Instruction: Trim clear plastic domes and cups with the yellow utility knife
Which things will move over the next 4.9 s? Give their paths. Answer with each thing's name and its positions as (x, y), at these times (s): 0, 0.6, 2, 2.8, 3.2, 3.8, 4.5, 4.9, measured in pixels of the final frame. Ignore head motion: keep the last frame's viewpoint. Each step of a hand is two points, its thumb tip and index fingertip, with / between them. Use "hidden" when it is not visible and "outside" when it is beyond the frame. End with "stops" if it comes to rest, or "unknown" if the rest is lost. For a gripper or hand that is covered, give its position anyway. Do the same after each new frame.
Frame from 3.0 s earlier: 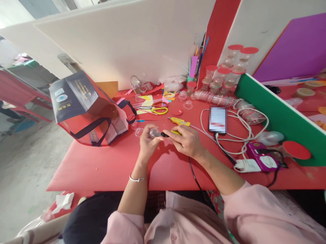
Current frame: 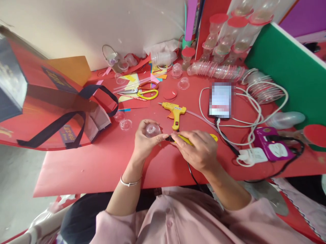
yellow utility knife: (186, 139) (184, 137) (180, 134) (182, 133) (187, 130) (189, 129) (185, 131) (185, 131)
clear plastic dome: (151, 129) (137, 127) (160, 125) stops
left hand: (166, 136)/(154, 124) (154, 127)/(142, 122) (163, 131)/(154, 113) (162, 132)/(155, 116) stops
right hand: (177, 141)/(172, 135) (179, 140)/(174, 132) (180, 139)/(174, 127) (182, 138)/(177, 126) (184, 137)/(178, 125) (186, 135)/(181, 124) (184, 137)/(178, 126) (184, 137)/(178, 126)

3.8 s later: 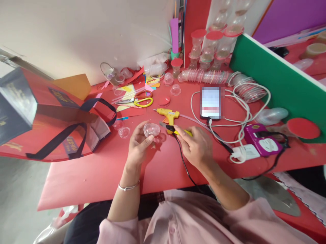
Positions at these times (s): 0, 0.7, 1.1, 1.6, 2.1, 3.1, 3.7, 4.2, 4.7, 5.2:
yellow utility knife: (181, 131) (178, 134) (177, 134) (175, 136) (180, 133) (177, 135) (181, 132) (181, 132) (177, 138) (174, 139)
left hand: (154, 136)/(148, 123) (155, 137)/(149, 122) (156, 137)/(149, 123) (156, 137)/(149, 123) (156, 138)/(148, 123) (155, 138)/(149, 123) (155, 138)/(147, 124) (155, 138)/(148, 124) (154, 137)/(152, 123) (158, 135)/(157, 130)
right hand: (179, 138)/(174, 127) (177, 139)/(171, 129) (178, 139)/(171, 129) (176, 140)/(170, 131) (177, 139)/(171, 129) (178, 140)/(170, 130) (179, 138)/(173, 127) (180, 138)/(174, 127) (180, 137)/(173, 131) (177, 138)/(170, 133)

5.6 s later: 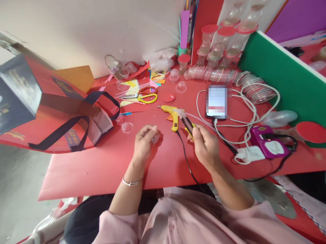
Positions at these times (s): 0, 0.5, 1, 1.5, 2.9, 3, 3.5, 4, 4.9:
yellow utility knife: (190, 127) (179, 135) (177, 137) (178, 137) (178, 141) (178, 140) (183, 136) (177, 143) (176, 144)
clear plastic dome: (153, 136) (149, 129) (157, 128) (156, 127) (156, 134) (156, 134) (155, 136) stops
left hand: (156, 126)/(158, 134) (149, 130)/(151, 122) (153, 130)/(158, 120) (154, 128)/(156, 119) (153, 125)/(162, 131) (153, 125)/(162, 133) (153, 126)/(162, 137) (153, 126)/(162, 137) (152, 127)/(164, 139)
right hand: (191, 131)/(185, 127) (180, 139)/(176, 127) (180, 143)/(175, 129) (181, 143)/(176, 131) (179, 145)/(175, 134) (179, 145)/(175, 134) (181, 143)/(178, 132) (179, 147)/(175, 136) (178, 149)/(175, 139)

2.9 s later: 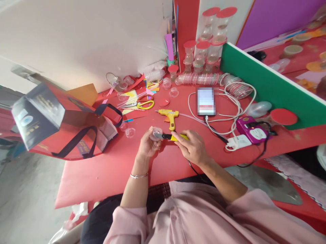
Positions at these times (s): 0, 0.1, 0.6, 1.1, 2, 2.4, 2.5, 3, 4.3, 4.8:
left hand: (153, 127)/(161, 131) (153, 127)/(161, 133) (153, 127)/(161, 136) (153, 128)/(161, 136) (152, 128)/(163, 138) (152, 128)/(163, 137) (151, 129)/(163, 138) (150, 127)/(161, 137) (152, 127)/(163, 136) (150, 131)/(158, 134)

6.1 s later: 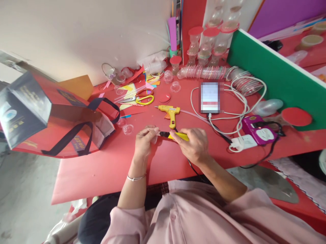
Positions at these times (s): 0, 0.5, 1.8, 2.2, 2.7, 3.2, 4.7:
yellow utility knife: (174, 136) (178, 134) (182, 132) (186, 134) (192, 137) (203, 116) (203, 109)
clear plastic dome: (152, 134) (146, 136) (156, 129) (144, 124) (133, 125) (122, 153) (119, 151)
left hand: (157, 128)/(156, 132) (140, 122)/(148, 133) (147, 125)/(150, 125) (139, 122)/(145, 120) (129, 121)/(140, 122) (123, 151)/(120, 148) (193, 158)/(190, 134)
right hand: (179, 138)/(170, 132) (179, 139)/(175, 129) (183, 137)/(180, 125) (180, 138)/(182, 130) (189, 141)/(190, 140) (195, 124)/(198, 122) (193, 119)/(198, 116)

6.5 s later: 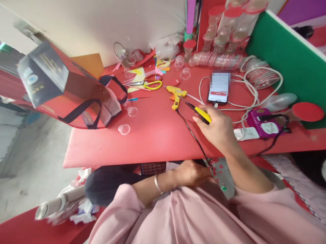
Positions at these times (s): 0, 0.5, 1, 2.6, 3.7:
yellow utility knife: (201, 113) (166, 126) (173, 119) (170, 125) (170, 124)
clear plastic dome: (124, 129) (124, 129) (142, 121) hidden (146, 115)
left hand: (215, 188)/(210, 184) (129, 133)/(116, 124) (145, 125)/(137, 113) unknown
right hand: (195, 117)/(198, 110) (165, 130)/(163, 121) (178, 125)/(175, 114) (174, 130)/(169, 120) (174, 129)/(170, 119)

